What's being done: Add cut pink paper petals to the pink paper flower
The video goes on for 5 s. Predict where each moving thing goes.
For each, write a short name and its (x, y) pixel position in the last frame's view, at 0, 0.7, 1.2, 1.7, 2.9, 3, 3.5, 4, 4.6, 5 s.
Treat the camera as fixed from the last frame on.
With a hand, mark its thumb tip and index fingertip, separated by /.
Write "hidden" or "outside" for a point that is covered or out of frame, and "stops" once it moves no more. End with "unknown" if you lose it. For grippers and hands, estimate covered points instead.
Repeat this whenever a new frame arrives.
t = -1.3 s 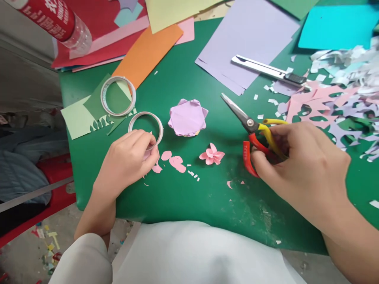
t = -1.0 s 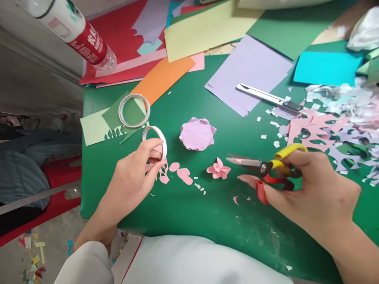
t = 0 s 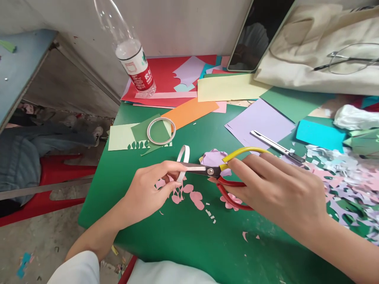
scissors with red and yellow handles: (218, 172) (273, 185) (265, 189) (259, 189) stops
thin white tape roll: (183, 164) (164, 158) stops
pink paper petal: (188, 189) (188, 189) (189, 189) (189, 189) (207, 215) (218, 234) (222, 238) (222, 229) (220, 226) (219, 227)
left hand: (176, 179)/(185, 173) (166, 173)/(175, 172) (186, 187)/(197, 185) (187, 188)/(198, 183) (209, 215)/(218, 214) (216, 230)/(226, 226) (220, 232)/(224, 221) (214, 225)/(219, 227) (218, 229)/(219, 229) (214, 224)/(217, 227)
right hand: (224, 166)/(240, 172) (272, 190)/(291, 197) (265, 198)/(278, 197) (264, 198)/(276, 195) (242, 220)/(249, 210) (227, 238)/(230, 232) (226, 238)/(227, 248) (226, 228)/(228, 234) stops

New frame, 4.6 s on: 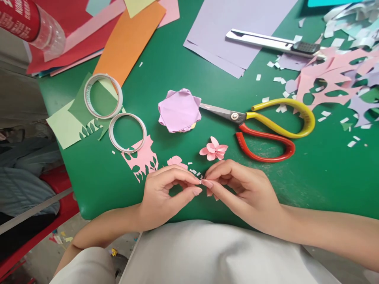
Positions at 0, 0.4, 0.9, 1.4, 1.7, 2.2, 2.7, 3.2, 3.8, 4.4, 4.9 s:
left hand: (200, 186)/(200, 187) (197, 183)/(198, 186) (197, 184)/(199, 188) (200, 188)/(196, 175) (200, 187)/(198, 184) (200, 183)/(200, 186) (201, 184)/(202, 187) (200, 183)/(200, 184) (199, 192)/(199, 191) (197, 185)/(201, 188) (189, 176)/(196, 181)

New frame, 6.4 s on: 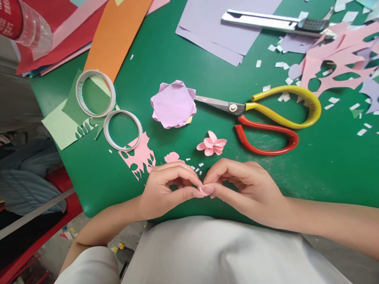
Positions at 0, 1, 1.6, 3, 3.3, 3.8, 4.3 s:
left hand: (205, 192)/(202, 190) (205, 191)/(199, 189) (202, 185)/(198, 187) (210, 193)/(199, 189) (207, 189)/(198, 189) (203, 186)/(198, 190) (198, 180)/(197, 184)
right hand: (200, 185)/(206, 190) (203, 184)/(206, 192) (207, 177)/(210, 185) (205, 182)/(208, 191) (205, 186)/(205, 190) (208, 183)/(208, 192) (217, 182)/(212, 190)

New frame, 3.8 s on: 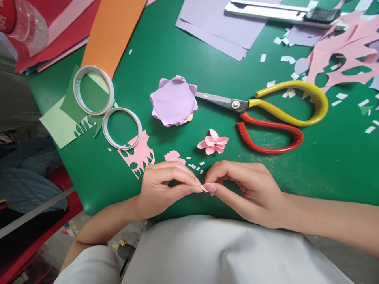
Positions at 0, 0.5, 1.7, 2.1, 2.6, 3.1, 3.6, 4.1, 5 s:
pink paper petal: (205, 188) (205, 184) (225, 166) (241, 159) (233, 174) (240, 189) (257, 172) (269, 161) (257, 168)
pink paper flower: (213, 143) (213, 143) (213, 143) (213, 143) (216, 146) (219, 157) (218, 161) (224, 173) (223, 167)
left hand: (204, 185)/(199, 189) (199, 179)/(198, 183) (188, 164)/(193, 168) (197, 154)/(202, 145) (209, 146)/(211, 140) (224, 161)/(214, 154) (225, 166)/(209, 153) (233, 182)/(219, 160) (231, 177)/(228, 160)
right hand: (209, 182)/(209, 191) (218, 181)/(213, 189) (236, 162)/(230, 169) (251, 156)/(250, 164) (246, 171)/(241, 177) (261, 191)/(250, 198) (266, 166)/(269, 179) (272, 161)/(294, 167) (266, 163)/(271, 178)

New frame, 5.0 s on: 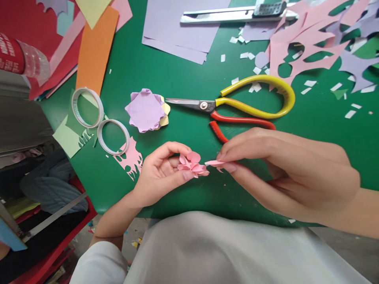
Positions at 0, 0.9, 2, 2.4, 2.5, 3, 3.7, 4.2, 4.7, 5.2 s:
pink paper petal: (214, 163) (210, 179) (209, 181) (209, 183) (209, 184) (208, 182) (207, 170) (212, 174) (207, 178) (206, 177)
pink paper flower: (192, 165) (201, 187) (202, 192) (202, 192) (203, 192) (201, 189) (196, 173) stops
left hand: (196, 173)/(193, 158) (204, 187)/(197, 188) (203, 190)/(198, 192) (203, 188)/(198, 190) (203, 188)/(198, 191) (202, 187)/(204, 181) (204, 176)/(199, 173) (203, 173)/(201, 172) (204, 176)/(200, 178) (202, 174)/(201, 174)
right hand: (225, 159)/(222, 171) (245, 181)/(217, 191) (259, 192)/(221, 201) (247, 191)/(219, 200) (252, 192)/(221, 201) (247, 190)/(214, 196) (218, 169)/(216, 175) (219, 173)/(208, 176) (240, 187)/(211, 194) (238, 183)/(208, 190)

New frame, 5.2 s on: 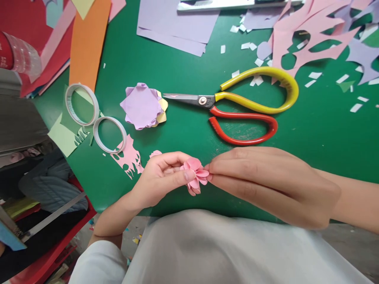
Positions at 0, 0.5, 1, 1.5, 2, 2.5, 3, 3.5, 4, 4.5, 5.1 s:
pink paper petal: (205, 175) (204, 177) (206, 178) (207, 177) (207, 176) (207, 174) (206, 166) (205, 159) (207, 150) stops
pink paper flower: (195, 174) (197, 173) (198, 172) (199, 172) (199, 172) (199, 168) (199, 162) (198, 158) stops
left hand: (201, 172)/(200, 172) (202, 173)/(202, 168) (204, 170)/(197, 168) (202, 165)/(198, 169) (203, 169)/(195, 169) (197, 168)/(198, 163) (200, 173)/(199, 154) (196, 171)/(197, 150) (188, 165)/(193, 150) (190, 163)/(194, 146) (188, 166)/(195, 155)
right hand: (238, 181)/(207, 189) (227, 180)/(209, 194) (226, 181)/(209, 191) (225, 179)/(214, 191) (226, 180)/(210, 195) (216, 169)/(211, 184) (213, 156)/(210, 167) (214, 150)/(210, 160) (214, 150)/(212, 155) (214, 152)/(210, 160) (217, 148)/(212, 155)

